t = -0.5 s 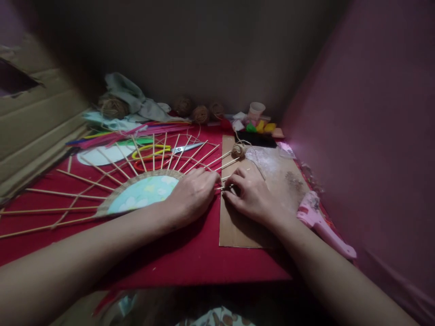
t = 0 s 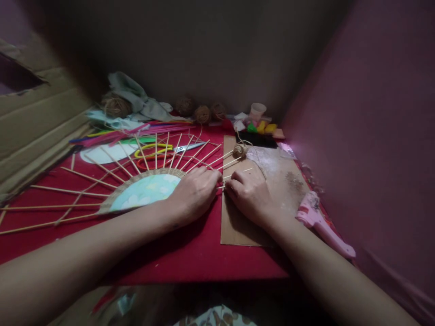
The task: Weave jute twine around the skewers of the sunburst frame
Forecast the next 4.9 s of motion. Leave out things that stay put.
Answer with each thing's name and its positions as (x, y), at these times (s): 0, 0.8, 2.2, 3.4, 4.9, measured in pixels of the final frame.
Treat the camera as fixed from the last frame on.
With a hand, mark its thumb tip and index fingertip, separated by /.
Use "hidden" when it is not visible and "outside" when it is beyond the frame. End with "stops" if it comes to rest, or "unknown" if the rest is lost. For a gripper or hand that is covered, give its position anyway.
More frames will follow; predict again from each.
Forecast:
sunburst frame of skewers with floral half-disc: (147, 188) (147, 189) (143, 188) (135, 195) (133, 195)
left hand: (215, 184)/(215, 187) (214, 184)/(214, 186) (214, 185)/(218, 184) (211, 197)/(219, 194) (209, 191)/(219, 188)
right hand: (229, 183)/(230, 188) (230, 185)/(228, 182) (253, 175)/(247, 176) (247, 155)/(245, 158) (247, 187)/(245, 188)

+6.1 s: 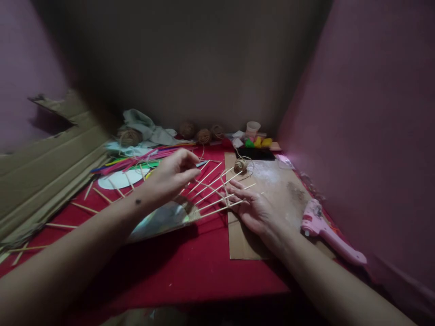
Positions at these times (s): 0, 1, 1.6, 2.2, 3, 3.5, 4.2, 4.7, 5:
sunburst frame of skewers with floral half-disc: (162, 215) (161, 217) (162, 218) (164, 217) (161, 216) (150, 217) stops
left hand: (202, 170)/(199, 165) (228, 172)/(225, 177) (240, 169)/(237, 170) (242, 171)/(239, 169) (227, 164)/(227, 165) (195, 168)/(192, 169) (201, 169)/(198, 170) (206, 169)/(208, 172) (210, 164)/(211, 167)

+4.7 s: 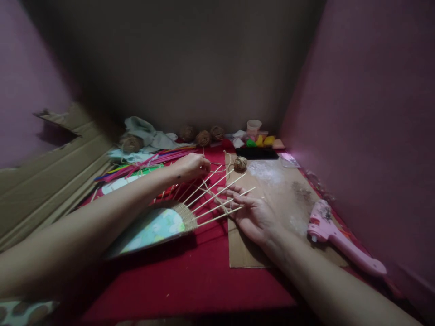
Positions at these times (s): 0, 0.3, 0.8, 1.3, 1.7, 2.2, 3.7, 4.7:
sunburst frame of skewers with floral half-disc: (153, 224) (155, 224) (159, 222) (148, 224) (153, 224) (160, 225) (161, 228) (161, 228)
left hand: (206, 172)/(208, 175) (209, 167)/(210, 169) (210, 160)/(208, 165) (182, 167)/(183, 168) (173, 174)/(178, 174) (178, 174)/(181, 176) (174, 171)/(179, 177) (163, 173)/(165, 173)
right hand: (232, 196)/(231, 187) (232, 195)/(231, 187) (232, 194)/(232, 187) (232, 195)/(232, 187) (234, 194)/(234, 184) (251, 194)/(252, 187) (225, 124)/(228, 122) (195, 249)/(195, 242)

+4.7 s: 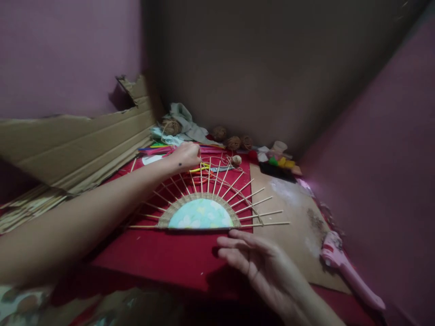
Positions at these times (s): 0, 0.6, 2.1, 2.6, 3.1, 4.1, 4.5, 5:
sunburst frame of skewers with floral half-disc: (200, 211) (209, 196) (306, 292) (304, 291) (279, 253) (253, 201) stops
left hand: (204, 163)/(204, 163) (201, 207)/(213, 196) (255, 180)/(253, 179) (259, 181)/(256, 179) (226, 136)/(231, 132) (164, 124)/(156, 123) (259, 137)/(254, 139) (263, 153)/(253, 159)
right hand: (238, 237)/(230, 232) (242, 218)/(238, 208) (336, 273)/(328, 272) (339, 278)/(325, 271) (308, 239)/(299, 242) (279, 194)/(275, 190) (279, 194)/(269, 194) (278, 197)/(269, 193)

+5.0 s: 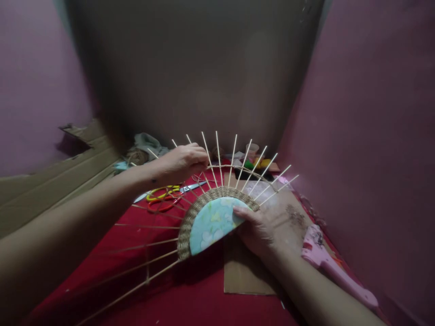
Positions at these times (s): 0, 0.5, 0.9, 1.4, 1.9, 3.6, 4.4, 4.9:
left hand: (209, 166)/(203, 174) (190, 158)/(185, 161) (174, 150)/(171, 150) (172, 126)/(169, 126) (187, 114)/(186, 116) unknown
right hand: (234, 208)/(227, 206) (236, 204)/(228, 203) (236, 205)/(230, 203) (237, 205)/(230, 206) (236, 205)/(229, 208) (240, 205)/(233, 203) (239, 206)/(233, 207) (242, 205)/(235, 201)

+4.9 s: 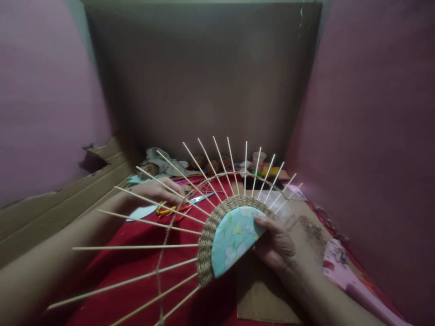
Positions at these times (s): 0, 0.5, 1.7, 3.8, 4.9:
sunburst frame of skewers with floral half-disc: (232, 232) (237, 233) (235, 221) (249, 215) (249, 214)
left hand: (182, 204)/(181, 208) (188, 211)/(200, 198) (198, 195)/(202, 194) unknown
right hand: (254, 219)/(246, 213) (255, 218)/(250, 214) (247, 217)/(246, 203) (250, 203)/(251, 197) (252, 202)/(252, 195)

